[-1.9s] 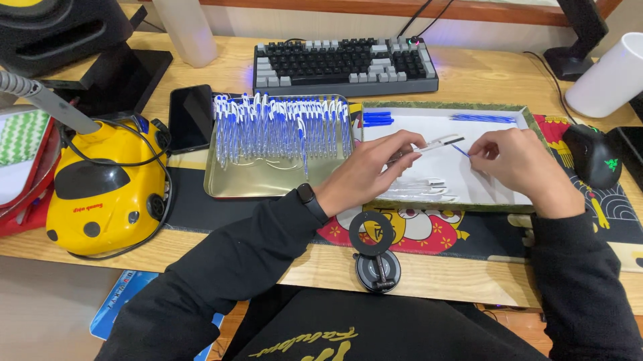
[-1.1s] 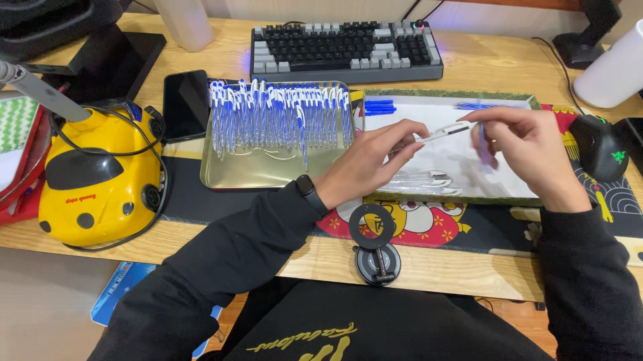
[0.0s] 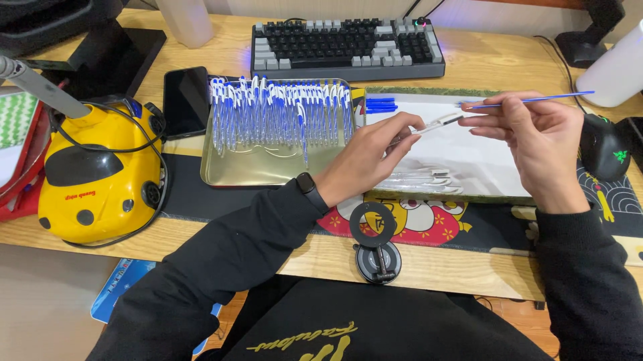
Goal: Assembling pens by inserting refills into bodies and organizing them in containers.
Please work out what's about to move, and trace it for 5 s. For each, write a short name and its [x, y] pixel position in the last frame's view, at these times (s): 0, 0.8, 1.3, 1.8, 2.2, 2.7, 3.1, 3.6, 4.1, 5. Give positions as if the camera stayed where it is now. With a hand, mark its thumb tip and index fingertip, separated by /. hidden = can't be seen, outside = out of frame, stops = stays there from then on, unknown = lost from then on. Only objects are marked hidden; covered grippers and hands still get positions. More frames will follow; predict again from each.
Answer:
clear pen barrel with white clip: [426, 129] [431, 135] [415, 106] [414, 103] [413, 107] [416, 113] [414, 120] [412, 129] stops
thin blue ink refill: [528, 100] [501, 113] hidden hidden hidden hidden hidden hidden hidden hidden
blue pen end piece: hidden hidden hidden hidden hidden hidden [469, 104] [453, 112] [454, 116] [455, 110]
left hand: [417, 139]/[420, 133] [420, 145]/[426, 135] [407, 119]/[417, 92] [398, 116]/[416, 96] [400, 117]/[416, 99] [401, 126]/[418, 107] [383, 135]/[431, 100] [410, 136]/[430, 122] [408, 131]/[428, 114] [410, 136]/[430, 114]
right hand: [507, 93]/[481, 107] [471, 118]/[455, 120] [408, 140]/[396, 106] [384, 150]/[384, 141] [391, 145]/[396, 139] [403, 159]/[413, 148] [454, 104]/[457, 101] [438, 118]/[439, 110] [442, 121]/[445, 112] [443, 118]/[443, 111]

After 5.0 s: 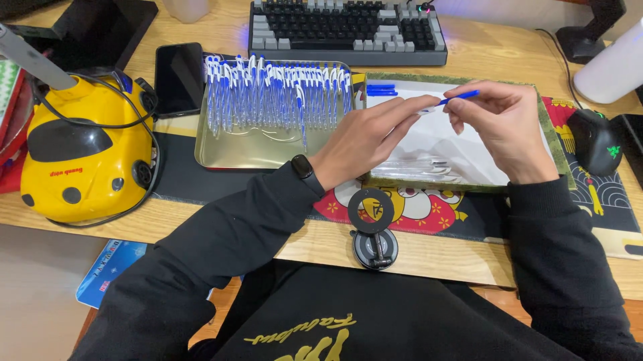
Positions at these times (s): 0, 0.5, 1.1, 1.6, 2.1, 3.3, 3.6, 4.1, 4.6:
blue pen end piece: [459, 97] [458, 95] [457, 98] [454, 91] [446, 97] [447, 107] [450, 111] [454, 118] hidden
left hand: [414, 121]/[436, 99] [413, 120]/[433, 96] [416, 122]/[438, 100] [405, 120]/[434, 94] [413, 116]/[426, 97] [416, 117]/[426, 105] [416, 123]/[426, 112] [422, 131]/[418, 114] [420, 126]/[431, 110]
right hand: [447, 104]/[447, 97] [454, 99]/[449, 93] [451, 106]/[435, 100] [444, 94]/[436, 121] [461, 88]/[443, 96] [445, 105]/[439, 116] [432, 110]/[421, 121] [469, 112]/[427, 113] [437, 109]/[426, 111]

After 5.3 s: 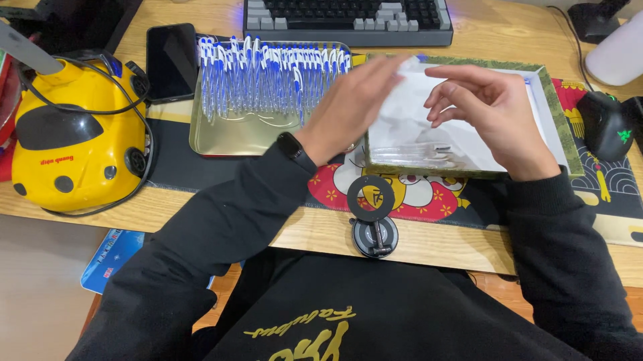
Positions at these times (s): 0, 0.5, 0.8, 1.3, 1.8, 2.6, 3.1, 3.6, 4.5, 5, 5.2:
clear pen barrel with white clip: [400, 68] [317, 35] hidden hidden hidden hidden hidden hidden hidden hidden hidden
green cardboard tray with white interior: [465, 115] [465, 115] [465, 115] [465, 115] [465, 115] [465, 115] [465, 115] [465, 115] [465, 116] [482, 104] [486, 101]
left hand: [400, 83]/[413, 52] [314, 41]/[320, 32] [298, 63]/[300, 66] [293, 62]/[295, 71] [285, 56]/[287, 64] [296, 58]/[287, 49] [304, 50]/[291, 36] [388, 94]/[389, 94] [428, 188]/[421, 153] [440, 146]/[417, 145] [446, 134]/[418, 130]
right hand: [443, 86]/[426, 75] [426, 106]/[411, 112] [423, 118]/[410, 118] [413, 133]/[402, 135] [415, 134]/[402, 137] [413, 135]/[400, 138] [425, 125]/[417, 125] [501, 95]/[499, 98] [521, 186]/[516, 169] [538, 154]/[538, 152] [550, 148]/[544, 144]

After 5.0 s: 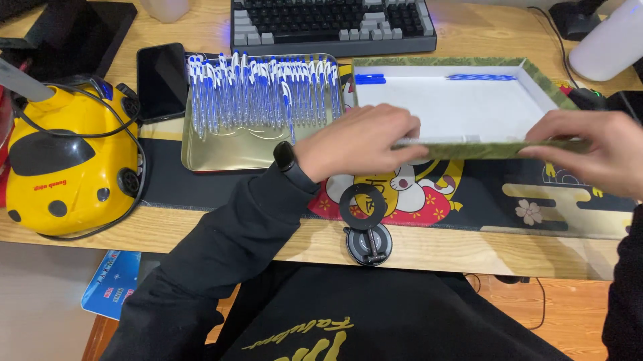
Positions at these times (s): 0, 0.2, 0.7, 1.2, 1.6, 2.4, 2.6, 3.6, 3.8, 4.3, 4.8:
green cardboard tray with white interior: [464, 108] [468, 105] [448, 118] [449, 120] stops
left hand: [426, 151]/[404, 151] [430, 139]/[404, 137] [410, 177]/[370, 160] [422, 171]/[391, 160] [419, 144]/[395, 145] [409, 145]/[407, 152] [412, 144]/[405, 152] [415, 149]/[393, 156] [414, 149]/[393, 156] [414, 149]/[394, 155] [409, 148]/[402, 155]
right hand: [524, 154]/[524, 152] [535, 148]/[529, 143] [500, 162]/[495, 165] [495, 188]/[494, 178] [493, 145]/[486, 155] [386, 93]/[385, 90] [388, 86]/[384, 85] [387, 72]/[381, 70] [398, 69]/[390, 68] [393, 89]/[385, 87] [401, 87]/[398, 80]

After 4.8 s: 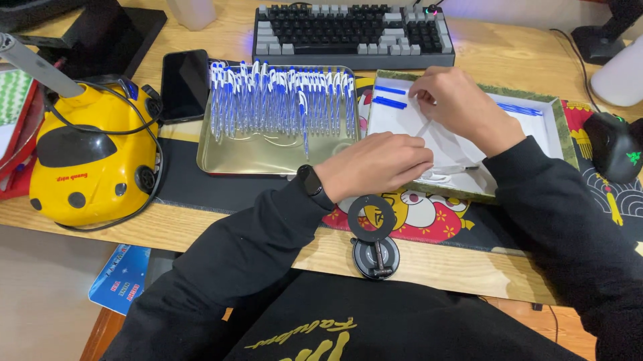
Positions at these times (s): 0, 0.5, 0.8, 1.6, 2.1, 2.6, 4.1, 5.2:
clear pen barrel with white clip: [424, 128] [424, 128] [424, 128] [428, 159] [459, 108] [457, 104] [441, 157] [449, 119]
left hand: [425, 164]/[418, 171] [428, 162]/[414, 170] [430, 168]/[425, 170] [424, 165]/[421, 170] [420, 120]/[417, 123] [419, 118]/[416, 122] [414, 155]/[409, 160] [413, 142]/[412, 142]
right hand: [419, 103]/[417, 97] [485, 80]/[478, 76] [453, 123]/[450, 118] [438, 162]/[430, 164] [515, 79]/[521, 86] [504, 82]/[511, 91] [506, 125]/[499, 117] [514, 101]/[514, 96]

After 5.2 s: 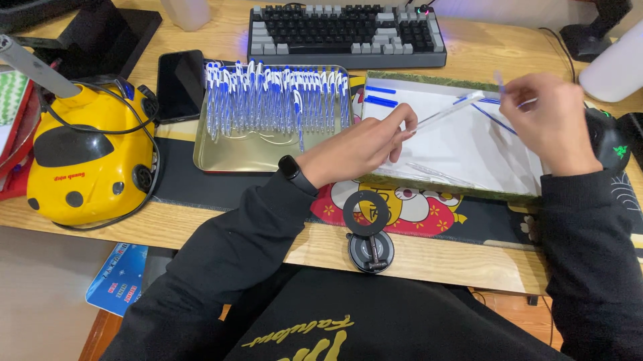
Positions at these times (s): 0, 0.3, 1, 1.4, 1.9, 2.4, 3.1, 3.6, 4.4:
clear pen barrel with white clip: [442, 113] [430, 102] [432, 105] [434, 107] [435, 110] [431, 117] [426, 132] [426, 114] [410, 102]
thin blue ink refill: [501, 88] [503, 96] [533, 67] [546, 61] [525, 68] [489, 85] hidden hidden hidden
blue pen end piece: [381, 102] [381, 102] [381, 102] [381, 102] [381, 102] [381, 102] [381, 102] [403, 99] [442, 93]
left hand: [407, 137]/[406, 137] [375, 139]/[425, 100] [400, 135]/[447, 84] [403, 130]/[450, 88] [401, 134]/[450, 91] [405, 134]/[452, 96] [420, 136]/[435, 134] [412, 122]/[450, 91] [400, 113]/[431, 77]
right hand: [505, 97]/[505, 92] [505, 92]/[495, 70] [514, 68]/[482, 77] [526, 62]/[500, 76] [506, 72]/[480, 85] [464, 93]/[437, 114] [408, 155]/[385, 117] [410, 140]/[418, 130] [449, 101]/[440, 93]

